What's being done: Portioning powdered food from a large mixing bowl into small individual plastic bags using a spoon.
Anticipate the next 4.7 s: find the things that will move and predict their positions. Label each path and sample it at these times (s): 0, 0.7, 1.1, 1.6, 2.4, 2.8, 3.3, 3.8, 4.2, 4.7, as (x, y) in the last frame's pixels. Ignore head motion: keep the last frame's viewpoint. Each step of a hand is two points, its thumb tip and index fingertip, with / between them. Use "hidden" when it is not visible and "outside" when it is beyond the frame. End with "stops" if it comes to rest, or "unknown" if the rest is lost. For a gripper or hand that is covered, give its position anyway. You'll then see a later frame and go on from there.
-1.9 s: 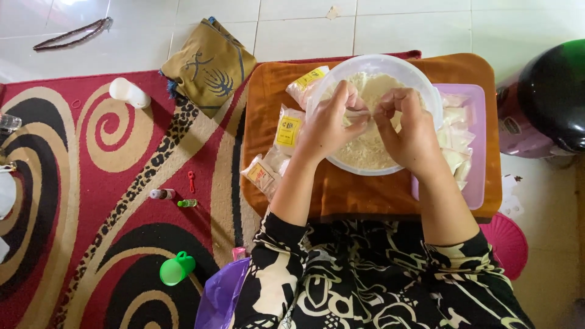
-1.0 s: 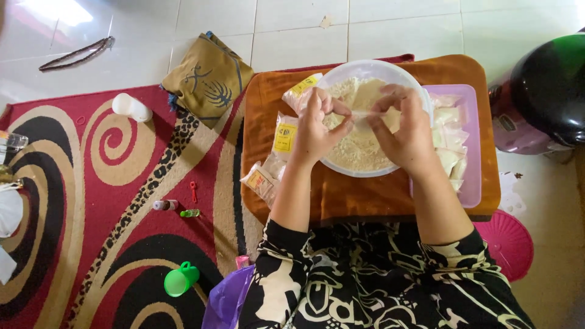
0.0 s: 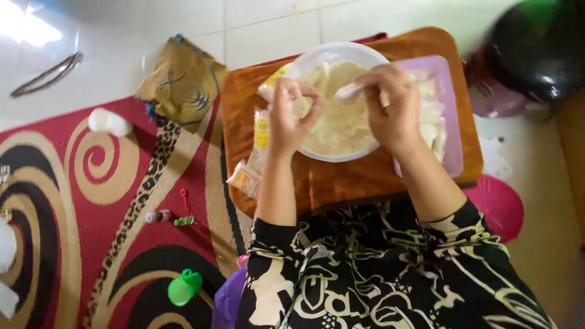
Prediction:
small plastic bag filled with powder: (349, 91) (424, 98) hidden hidden hidden hidden hidden hidden hidden hidden
small clear zip bag with red line: hidden hidden hidden hidden (245, 165) (252, 161) (288, 139) (273, 160) (285, 148) (302, 114)
small empty clear plastic bag: hidden hidden hidden hidden hidden hidden hidden hidden (278, 164) (300, 187)
left hand: (319, 98)/(301, 100) (320, 99)/(309, 101) (231, 125)/(222, 129) (262, 186)/(245, 169) (230, 160)/(221, 161) (243, 159)/(224, 157) (258, 156)/(241, 149) (267, 161)/(257, 150) (270, 161)/(257, 152) (266, 125)/(265, 117)
right hand: (370, 81)/(357, 84) (442, 112)/(424, 107) (335, 147)/(330, 131) (305, 142)/(317, 134) (313, 142)/(313, 137) (315, 130)/(313, 115) (299, 120)/(294, 115) (295, 125)/(293, 124) (291, 131)/(286, 124) (328, 100)/(325, 94)

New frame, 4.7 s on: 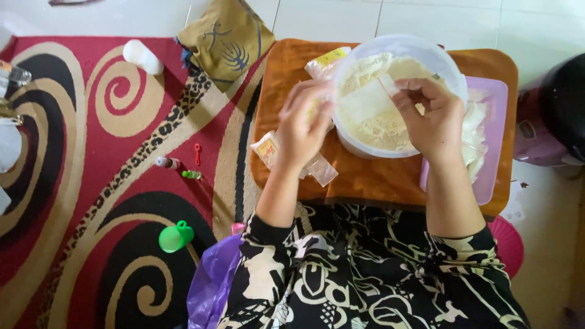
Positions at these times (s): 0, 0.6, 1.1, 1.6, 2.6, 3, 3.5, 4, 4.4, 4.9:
small clear zip bag with red line: (367, 100) (396, 95) (400, 90) (399, 93) (391, 93) (390, 95) (397, 92) (391, 86) (393, 92) (392, 91)
left hand: (334, 100)/(336, 91) (392, 83)/(384, 81) (392, 87)/(382, 83) (395, 88)/(391, 86) (396, 94)/(392, 93) (396, 97)/(393, 94) (393, 92)/(387, 92) (403, 102)/(395, 100) (391, 106)/(396, 102) (389, 103)/(392, 99)
right hand: (400, 93)/(399, 86) (414, 91)/(433, 75) (411, 97)/(420, 94) (405, 96)/(405, 99) (406, 101)/(429, 82) (403, 104)/(429, 85) (411, 97)/(434, 88) (403, 102)/(426, 87) (395, 105)/(418, 96) (404, 103)/(424, 90)

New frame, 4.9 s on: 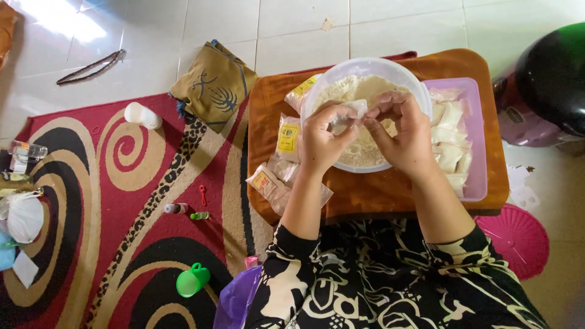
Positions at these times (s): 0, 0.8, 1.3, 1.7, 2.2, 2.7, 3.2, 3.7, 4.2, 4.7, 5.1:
small clear zip bag with red line: (353, 110) (358, 111) (353, 115) (353, 114) (352, 117) (351, 117) (364, 117) (356, 109) (363, 109) (369, 110) (361, 115)
left hand: (353, 121)/(354, 117) (358, 124)/(355, 120) (357, 124)/(356, 124) (355, 123)/(353, 123) (358, 125)/(353, 125) (358, 124)/(350, 127) (358, 130)/(353, 132) (361, 116)/(345, 92) (339, 104)/(334, 105) (368, 127)/(375, 91) (378, 130)/(370, 98)
right hand: (367, 118)/(382, 103) (367, 120)/(385, 100) (369, 116)/(385, 101) (369, 117)/(385, 95) (366, 125)/(383, 97) (364, 125)/(378, 99) (382, 110)/(391, 119) (375, 116)/(374, 115) (386, 106)/(394, 116) (373, 111)/(382, 117) (368, 114)/(375, 123)

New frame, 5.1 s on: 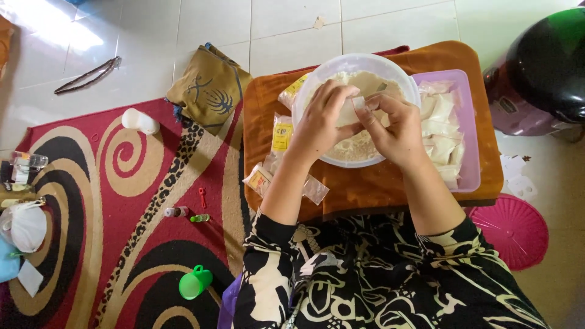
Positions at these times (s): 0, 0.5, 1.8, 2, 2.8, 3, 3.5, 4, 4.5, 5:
small clear zip bag with red line: (351, 109) (349, 109) (321, 92) (307, 90) (297, 90) (298, 90) (299, 91) (313, 93) (323, 96) (336, 99)
long metal spoon: (381, 87) (381, 87) (360, 102) (374, 70) (356, 96) (355, 102) (336, 96) (364, 90) (427, 77) (426, 76)
left hand: (369, 123)/(359, 91) (364, 121)/(355, 98) (339, 94)/(329, 87) (325, 91)/(318, 83) (315, 89)/(310, 85) (315, 90)/(310, 84) (318, 91)/(312, 85) (332, 96)/(323, 87) (339, 99)/(327, 93) (352, 108)/(340, 96)
right hand: (358, 107)/(365, 116) (365, 110)/(352, 118) (366, 89)/(365, 96) (384, 60)/(380, 61) (370, 77)/(367, 79) (365, 84)/(364, 93) (344, 80)/(343, 88) (372, 75)/(372, 79) (459, 60)/(451, 63) (469, 54)/(460, 62)

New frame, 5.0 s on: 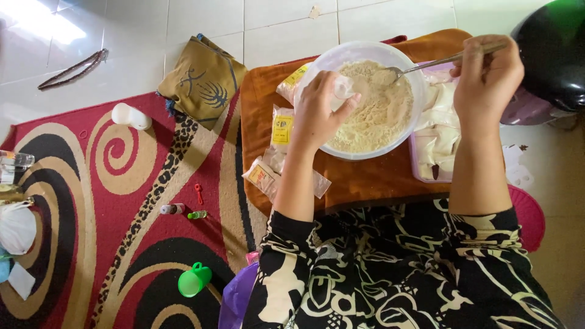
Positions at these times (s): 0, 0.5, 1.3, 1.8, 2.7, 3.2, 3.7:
long metal spoon: (434, 63) (410, 68) (385, 83) (439, 67) (445, 64) (377, 102) (398, 70)
left hand: (359, 98)/(345, 85) (366, 101)/(342, 95) (351, 85)/(338, 83) (355, 90)/(337, 86) (361, 97)/(344, 72) (362, 100)/(336, 97) (354, 89)/(329, 66)
right hand: (479, 41)/(469, 49) (450, 42)/(433, 49) (388, 74)/(388, 76) (469, 48)/(460, 56) (490, 40)/(482, 52) (406, 98)/(386, 108) (414, 65)/(408, 62)

